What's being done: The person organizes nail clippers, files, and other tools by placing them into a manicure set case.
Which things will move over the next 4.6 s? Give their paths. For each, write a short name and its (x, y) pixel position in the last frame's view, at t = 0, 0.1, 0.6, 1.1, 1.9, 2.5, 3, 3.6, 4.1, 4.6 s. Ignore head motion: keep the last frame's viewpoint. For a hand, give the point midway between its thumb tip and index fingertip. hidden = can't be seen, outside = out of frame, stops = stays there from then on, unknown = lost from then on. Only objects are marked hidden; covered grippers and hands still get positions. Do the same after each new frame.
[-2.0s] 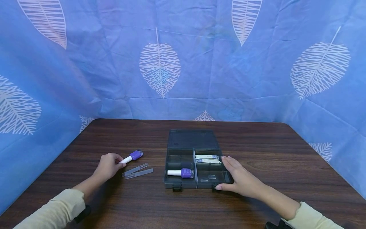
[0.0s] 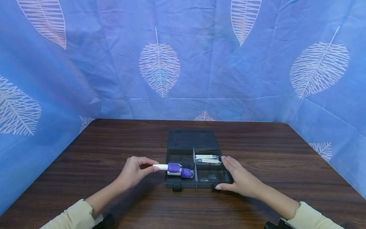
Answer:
purple nail polish bottle with white cap: (169, 167) (170, 170) (181, 174) (181, 179) stops
left hand: (163, 168) (166, 169) (176, 173) (178, 178) (165, 163) (138, 165) (134, 171) (131, 172) (128, 171) (131, 165)

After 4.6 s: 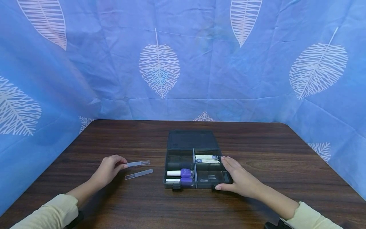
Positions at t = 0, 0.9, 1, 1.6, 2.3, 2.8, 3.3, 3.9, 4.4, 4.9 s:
translucent gray nail file: (137, 163) (157, 152) (160, 152) (178, 153) (180, 156) stops
left hand: (131, 165) (151, 155) (155, 154) (174, 154) (176, 159) (179, 156) (173, 153) (152, 160) (140, 171) (136, 177)

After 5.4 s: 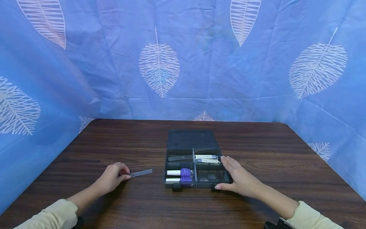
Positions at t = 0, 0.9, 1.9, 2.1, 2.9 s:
translucent gray nail file: (139, 174) (147, 162) (171, 155) (176, 155) hidden
left hand: (134, 177) (142, 164) (167, 156) (171, 156) unknown

